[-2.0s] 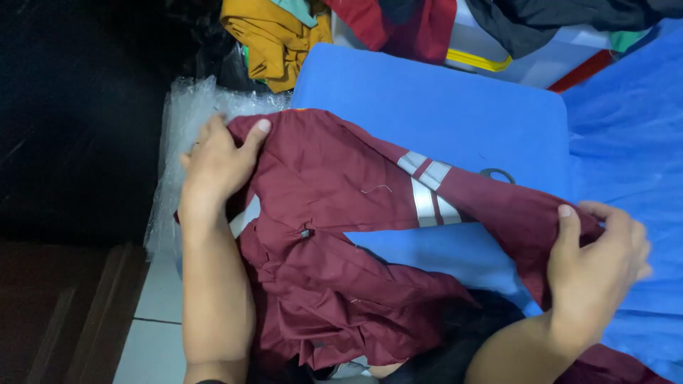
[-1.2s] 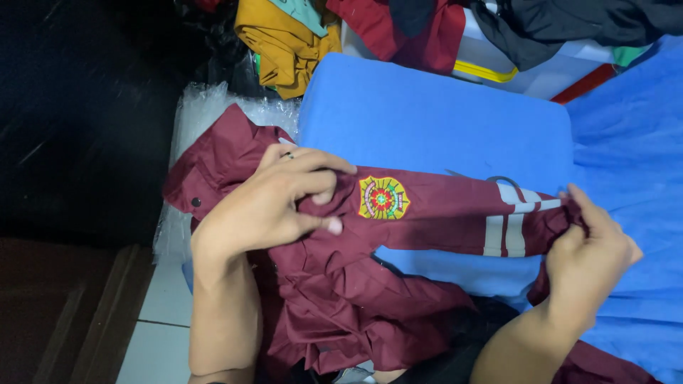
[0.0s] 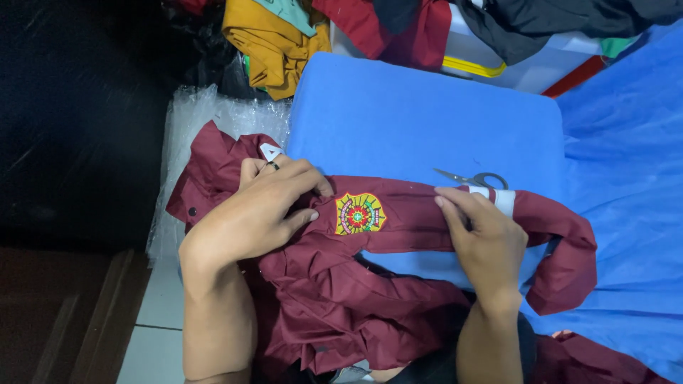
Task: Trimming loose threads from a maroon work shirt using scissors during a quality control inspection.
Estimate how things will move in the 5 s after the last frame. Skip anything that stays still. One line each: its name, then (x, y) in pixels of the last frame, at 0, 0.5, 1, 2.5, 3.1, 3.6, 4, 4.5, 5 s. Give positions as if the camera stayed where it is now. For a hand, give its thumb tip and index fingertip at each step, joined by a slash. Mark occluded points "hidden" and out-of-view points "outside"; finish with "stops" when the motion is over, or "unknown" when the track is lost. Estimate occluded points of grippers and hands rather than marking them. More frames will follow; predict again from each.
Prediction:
maroon work shirt with reflective stripes: (331, 256) (326, 257) (354, 241) (343, 244) (349, 242) (351, 241) (364, 248) (356, 240) (356, 233)
left hand: (308, 213)/(327, 203) (344, 169)/(341, 174) (336, 170)/(298, 109) (319, 165)/(304, 118) (324, 199)/(288, 184) (293, 155)/(307, 155) (319, 203)/(284, 209) (295, 137)/(286, 142) (292, 119)/(293, 119)
right hand: (444, 200)/(441, 190) (399, 217)/(405, 200) (600, 198)/(597, 199) (486, 228)/(467, 187) (519, 190)/(523, 189) (516, 193)/(520, 192) (603, 196)/(600, 202) (460, 212)/(466, 212) (458, 201)/(466, 171)

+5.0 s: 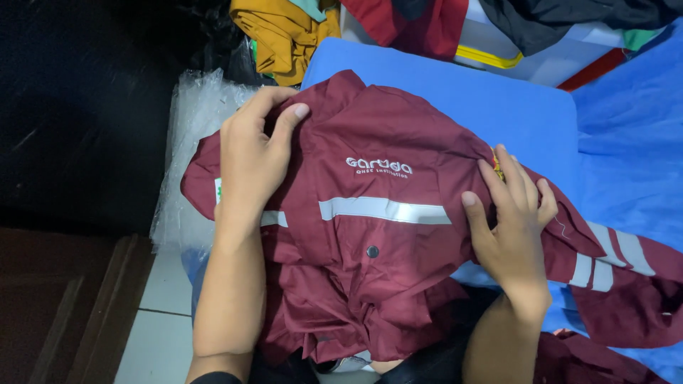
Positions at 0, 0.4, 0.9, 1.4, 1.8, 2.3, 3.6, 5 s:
maroon work shirt with reflective stripes: (363, 224) (355, 225) (354, 221) (400, 228) (399, 230) (395, 225) (405, 197) (413, 221)
left hand: (301, 105)/(303, 105) (215, 112)/(263, 155) (264, 137)/(268, 139) (388, 171)/(375, 163) (375, 194)/(402, 176) (374, 204)/(376, 166) (301, 145)/(267, 168) (351, 249)/(332, 213)
right hand: (469, 195)/(477, 164) (476, 189)/(479, 161) (489, 187)/(488, 161) (590, 191)/(593, 170) (482, 198)/(478, 173) (415, 97)/(432, 109) (529, 69)/(559, 88) (446, 76)/(438, 60)

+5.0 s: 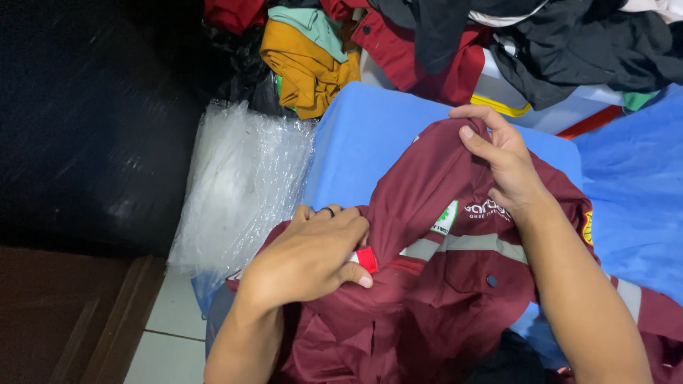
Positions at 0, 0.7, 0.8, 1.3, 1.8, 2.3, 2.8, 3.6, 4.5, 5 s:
maroon work shirt with reflective stripes: (432, 261) (415, 252) (413, 251) (416, 253) stops
left hand: (374, 287)/(354, 249) (303, 176)/(290, 179) (294, 163)/(282, 169) (322, 162)/(317, 172) (334, 171)/(319, 187) (305, 143)/(284, 154) (304, 141)/(306, 152) (323, 168)/(359, 164) (305, 153)/(308, 166) (277, 156)/(276, 180)
right hand: (464, 128)/(457, 111) (451, 147)/(458, 96) (457, 157)/(457, 103) (485, 149)/(476, 95) (465, 145)/(467, 91) (436, 157)/(436, 113) (452, 134)/(443, 100) (438, 162)/(439, 101) (464, 132)/(473, 123) (505, 104)/(510, 101)

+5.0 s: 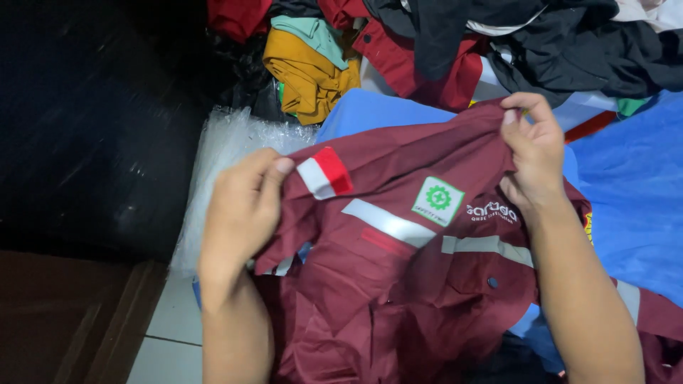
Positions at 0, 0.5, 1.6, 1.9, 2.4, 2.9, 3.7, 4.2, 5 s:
maroon work shirt with reflective stripes: (422, 251) (432, 246) (438, 254) (435, 256) (433, 252) (432, 251) (428, 273) (428, 283) (416, 306)
left hand: (285, 161)/(283, 185) (301, 206)/(285, 218) (393, 227)/(384, 170) (370, 227)/(356, 205) (240, 153)/(234, 126) (293, 144)/(284, 125) (385, 213)/(391, 210) (387, 204)/(408, 212) (410, 287)/(423, 315)
right hand: (503, 110)/(508, 108) (530, 116)/(537, 102) (457, 146)/(442, 135) (462, 128)/(457, 125) (432, 153)/(437, 124) (453, 136)/(469, 127) (466, 190)/(457, 211) (539, 198)/(468, 184) (472, 312)/(480, 313)

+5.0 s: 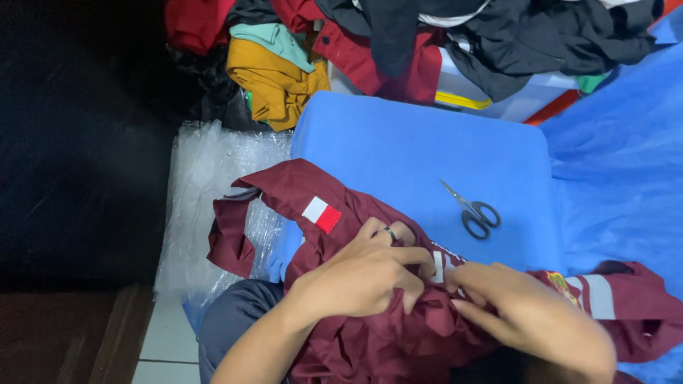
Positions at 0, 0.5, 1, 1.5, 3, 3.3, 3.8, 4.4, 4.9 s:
maroon work shirt with reflective stripes: (395, 304) (402, 300) (398, 290) (426, 256) (419, 250) (420, 250) (421, 247) (419, 253) (419, 252)
small black-handled scissors: (472, 210) hidden hidden hidden (403, 186) (412, 175) (405, 181) (398, 187) (414, 178)
left hand: (387, 286)/(401, 312) (387, 279)/(417, 302) (408, 235)/(402, 222) (309, 187)/(314, 160) (386, 223)/(372, 201) (363, 199)/(359, 203) (379, 210)/(375, 208) (372, 212)/(366, 217) (364, 199)/(352, 213)
right hand: (450, 304)/(458, 304) (469, 211)/(476, 220) (422, 267)/(427, 230) (519, 154)/(523, 144) (378, 208)/(379, 205) (384, 201)/(387, 201) (392, 161)/(379, 161) (415, 202)/(421, 189) (434, 190)/(461, 175)

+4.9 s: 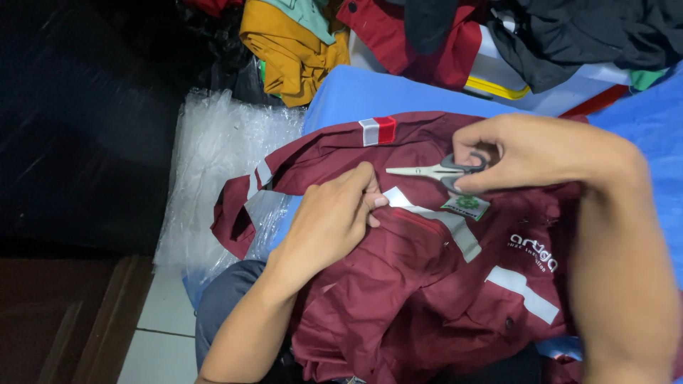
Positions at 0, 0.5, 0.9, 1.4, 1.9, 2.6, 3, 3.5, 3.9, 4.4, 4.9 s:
small black-handled scissors: (440, 172) (438, 203) (437, 205) (439, 204) (434, 206) (436, 191) (426, 182) (391, 175) (441, 146) (410, 163) (470, 159)
left hand: (381, 190)/(367, 205) (383, 184)/(381, 203) (382, 184)/(386, 203) (386, 184)/(385, 202) (385, 184)/(385, 203) (196, 130)/(209, 165) (325, 177)/(304, 131) (256, 128)/(275, 140) (314, 176)/(296, 87) (326, 209)/(306, 87) (299, 190)/(327, 181)
right hand: (458, 186)/(492, 173) (465, 217)/(477, 200) (460, 217)/(473, 205) (467, 216)/(479, 203) (459, 218)/(474, 202) (451, 197)/(442, 207) (435, 199)/(429, 210) (374, 188)/(373, 176) (420, 178)/(412, 164) (381, 189)/(407, 163) (459, 188)/(459, 180)

